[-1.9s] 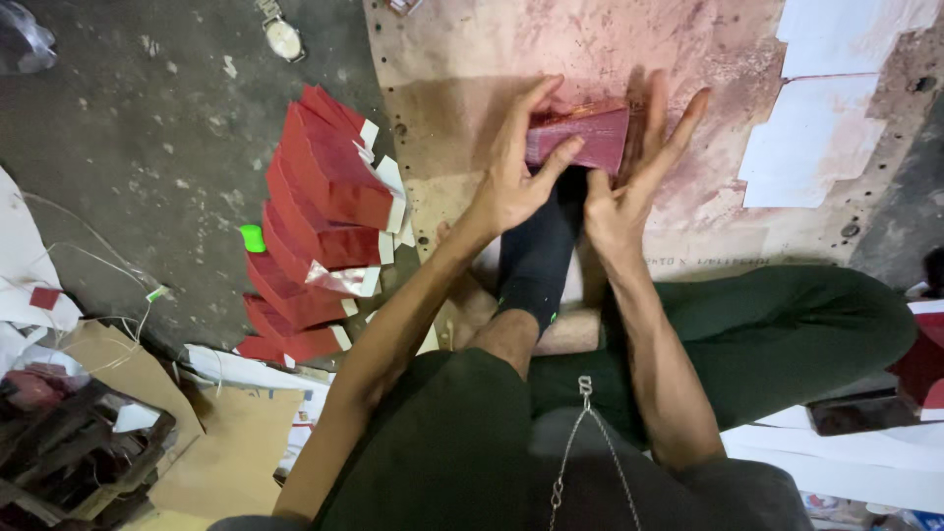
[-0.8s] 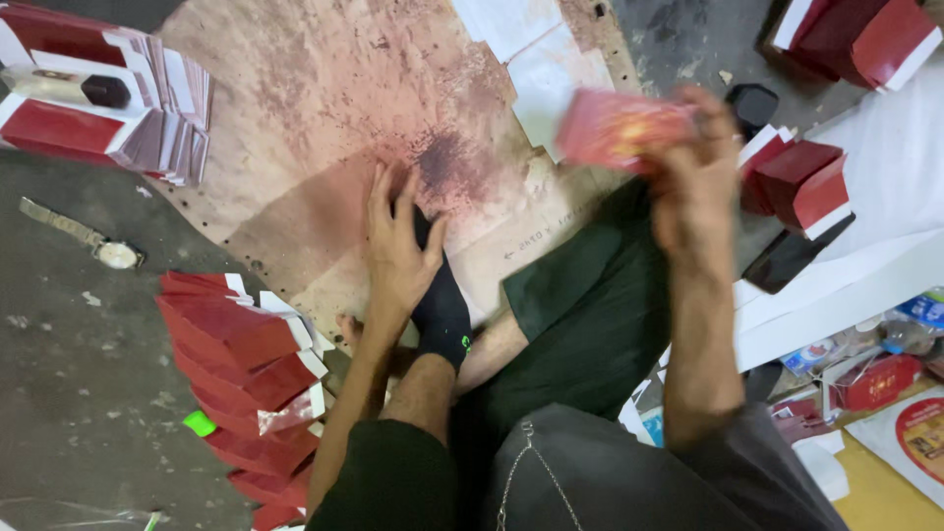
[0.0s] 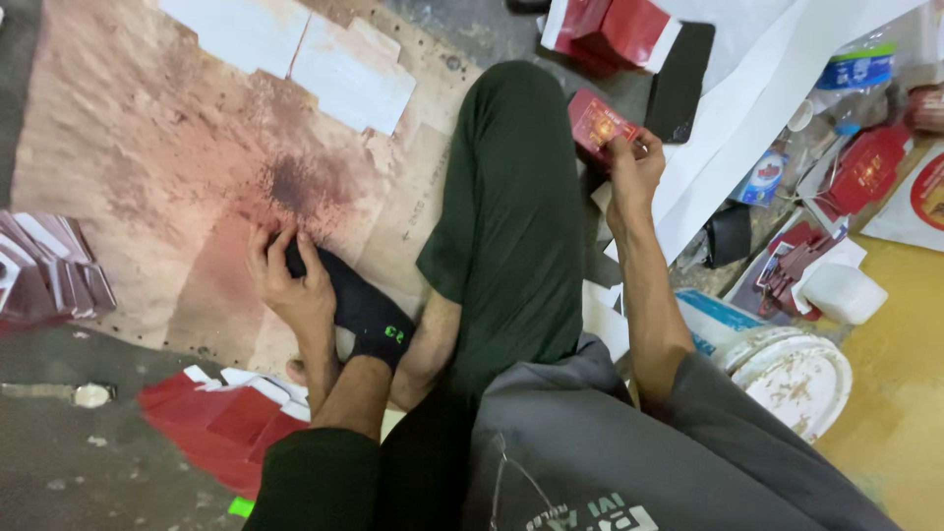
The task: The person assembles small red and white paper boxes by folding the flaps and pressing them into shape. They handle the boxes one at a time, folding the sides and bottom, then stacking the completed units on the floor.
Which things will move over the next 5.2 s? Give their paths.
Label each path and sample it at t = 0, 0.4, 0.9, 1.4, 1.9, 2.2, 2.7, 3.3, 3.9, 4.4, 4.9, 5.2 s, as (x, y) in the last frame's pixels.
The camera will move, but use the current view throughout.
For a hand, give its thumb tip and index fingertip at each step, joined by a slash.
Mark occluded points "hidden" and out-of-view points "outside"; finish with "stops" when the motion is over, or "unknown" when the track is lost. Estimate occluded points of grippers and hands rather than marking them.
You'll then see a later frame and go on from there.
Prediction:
stack of flat red printed boxes: (602, 127) (598, 125) (598, 125) (598, 125) (598, 125) (598, 125) (620, 113) (653, 136) (224, 196) (212, 188) outside outside
long white paper strip: (760, 125) (760, 125) (783, 146) (589, 79) (189, 205) (173, 165) (169, 141) stops
left hand: (300, 235)/(289, 227) (294, 240)/(284, 233) (302, 238)/(291, 233) (323, 259)/(293, 231) (147, 181)/(146, 174) (126, 121)/(109, 118) (265, 221)/(220, 212) (265, 230)/(225, 222) (257, 230)/(194, 196) (241, 221)/(190, 195) outside outside
right hand: (615, 133)/(633, 122) (732, 152)/(778, 143) (810, 157)/(818, 138) (601, 155)/(609, 118) (331, 239)/(324, 203) (350, 236)/(332, 200) (626, 127)/(646, 82) (627, 163)/(663, 121) (240, 212)/(205, 136) (238, 197)/(191, 140) outside outside

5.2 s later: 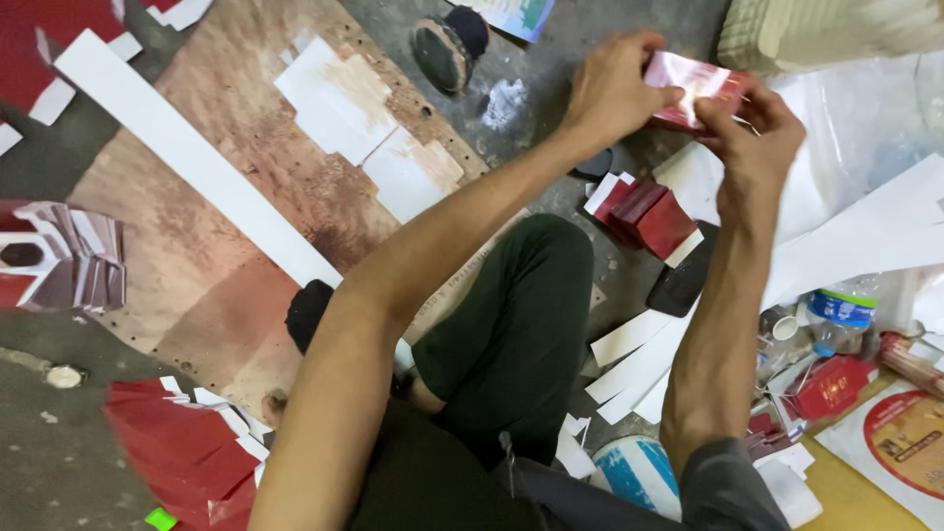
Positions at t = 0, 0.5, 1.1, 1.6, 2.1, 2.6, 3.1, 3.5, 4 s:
stack of flat red printed boxes: (693, 90) (659, 71) (681, 83) (325, 289) (222, 284) (198, 254) (214, 265) (202, 245) (225, 257)
bundle of red boxes with white flaps: (622, 87) (655, 69) (689, 52) (308, 272) (201, 262) hidden hidden hidden hidden
left hand: (680, 94)/(656, 44) (650, 79)/(605, 43) (646, 103)/(595, 35) (309, 334)/(256, 260) (270, 317)/(146, 273) (196, 262)/(178, 239) (199, 263)/(186, 242) (192, 250)/(175, 233) (197, 258)/(182, 240)
right hand: (700, 104)/(720, 83) (664, 87)/(678, 62) (671, 111)/(697, 58) (346, 319)/(331, 240) (260, 316)/(226, 225) (246, 319)/(184, 248) (219, 318)/(185, 227) (207, 277)/(206, 192) (235, 287)/(257, 190)

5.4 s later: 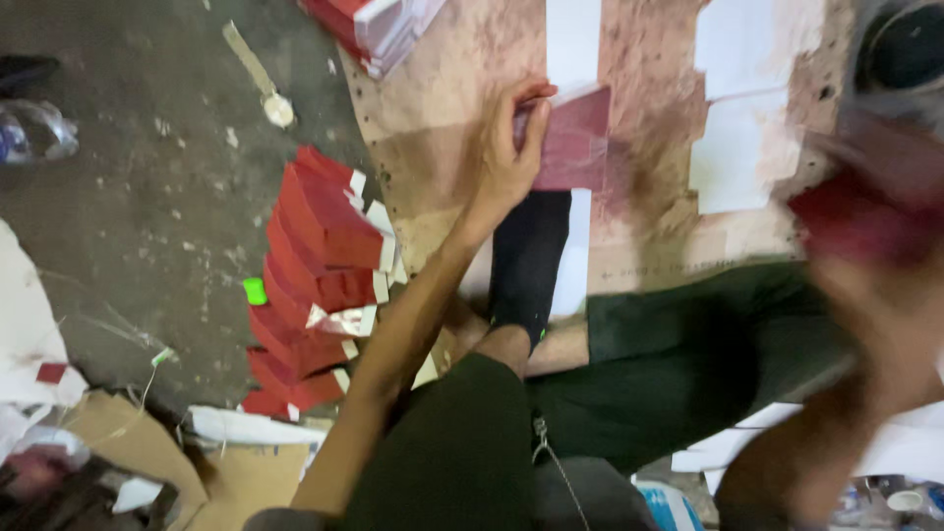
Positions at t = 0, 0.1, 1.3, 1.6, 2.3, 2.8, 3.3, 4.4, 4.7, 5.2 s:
stack of flat red printed boxes: (568, 140) (565, 140) (555, 86) (563, 97) (561, 61) (566, 78) (564, 82) (570, 92) (576, 87) (554, 88)
bundle of red boxes with white flaps: (870, 207) (612, 41) (559, 21) (566, 29) hidden hidden hidden hidden hidden hidden
left hand: (547, 100)/(540, 74) (549, 96)/(506, 43) (532, 64)/(500, 1) (560, 75)/outside (504, 5)/outside outside (553, 13)/outside (544, 23)/outside (544, 15)/outside (541, 29)/(544, 14)
right hand: (740, 169)/(814, 100) (613, 99)/(638, 2) (540, 123)/(641, 14) (607, 58)/outside (494, 152)/(547, 29) (601, 73)/outside (547, 105)/(610, 6) (609, 95)/(662, 4) (605, 74)/outside (532, 115)/(596, 15)

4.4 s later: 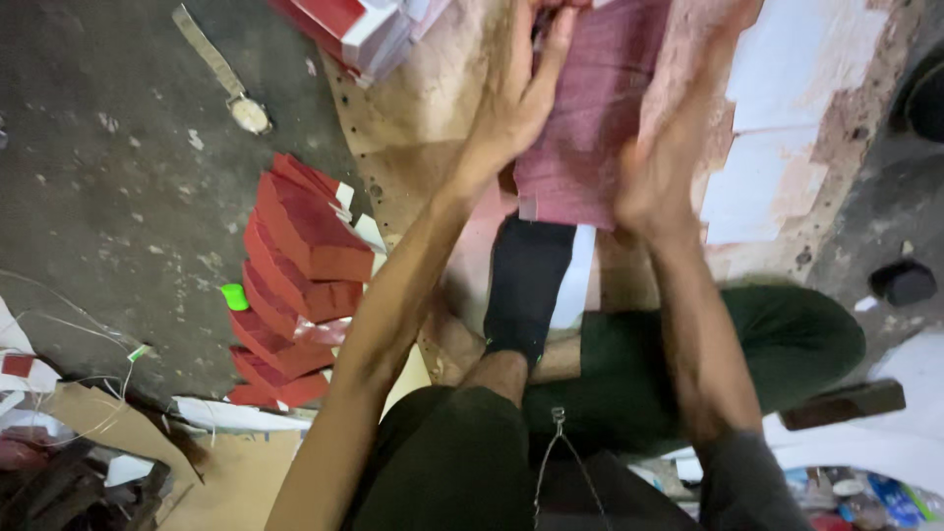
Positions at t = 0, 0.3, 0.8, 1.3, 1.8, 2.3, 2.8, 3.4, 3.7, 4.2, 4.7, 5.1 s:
stack of flat red printed boxes: (588, 115) (596, 108) (572, 111) (591, 109) (595, 111) (586, 130) (573, 128) (597, 122) (586, 142) (582, 130) (596, 147) (580, 139)
left hand: (565, 31)/outside (565, 20)/outside (562, 39)/(566, 18) (519, 83)/(518, 15) (513, 87)/(535, 33) (518, 112)/(512, 41) (550, 75)/(545, 33) (574, 69)/(565, 18) (571, 55)/(576, 14) (569, 72)/(578, 46) (573, 81)/(583, 59) (570, 76)/(577, 64)
right hand: (635, 131)/(706, 27) (631, 103)/(664, 4) (545, 145)/(629, 36) (692, 139)/(671, 40) (553, 225)/(588, 155) (570, 221)/(680, 153) (510, 221)/(585, 112) (649, 159)/(712, 56) (603, 133)/(696, 24) (553, 172)/(641, 74) (654, 163)/(713, 58) (511, 190)/(645, 85)

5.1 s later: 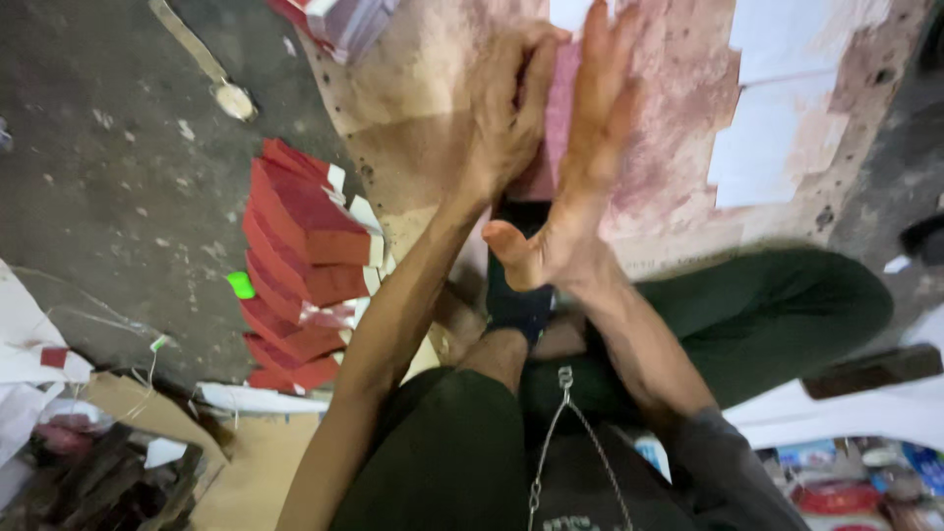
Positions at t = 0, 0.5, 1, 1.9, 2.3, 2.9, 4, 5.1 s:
stack of flat red printed boxes: (561, 118) (567, 132) (563, 139) (557, 145) (559, 140) (557, 122) (571, 109) (558, 130)
left hand: (544, 54)/(552, 41) (543, 56)/(547, 34) (535, 65)/(543, 45) (541, 218)/(512, 87) (532, 198)/(521, 87) (540, 137)/(530, 70) (536, 60)/(547, 37) (532, 186)/(514, 65)
right hand: (485, 174)/(606, 54) (568, 173)/(683, 63) (614, 141)/(670, 48) (567, 245)/(594, 105) (579, 206)/(606, 84) (542, 243)/(611, 63) (580, 156)/(652, 31) (578, 191)/(611, 47)

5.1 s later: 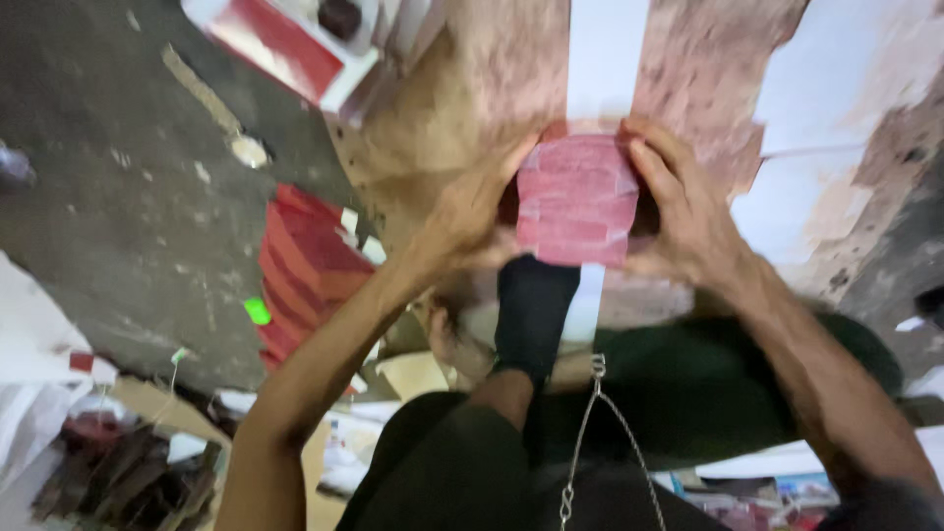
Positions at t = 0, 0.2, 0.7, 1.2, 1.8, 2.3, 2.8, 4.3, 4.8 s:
stack of flat red printed boxes: (577, 196) (617, 152) (629, 104) (631, 95) (669, 87) (680, 116) (681, 86) (639, 104) (652, 96)
long white paper strip: (605, 74) (605, 74) (605, 74) (605, 74) (605, 74) (617, 190) (615, 181) (602, 170) (609, 163)
left hand: (547, 241)/(534, 130) (557, 244)/(546, 81) (571, 154)/(552, 32) (573, 133)/(551, 30) (622, 139)/(657, 64) (634, 157)/(673, 82) (634, 98)/(637, 56) (619, 134)/(658, 96) (626, 127)/(673, 93)
right hand: (595, 254)/(638, 127) (632, 250)/(700, 47) (656, 152)/(682, 28) (670, 124)/(686, 34) (665, 100)/(681, 31) (693, 16)/(688, 5) (672, 9)/outside unknown

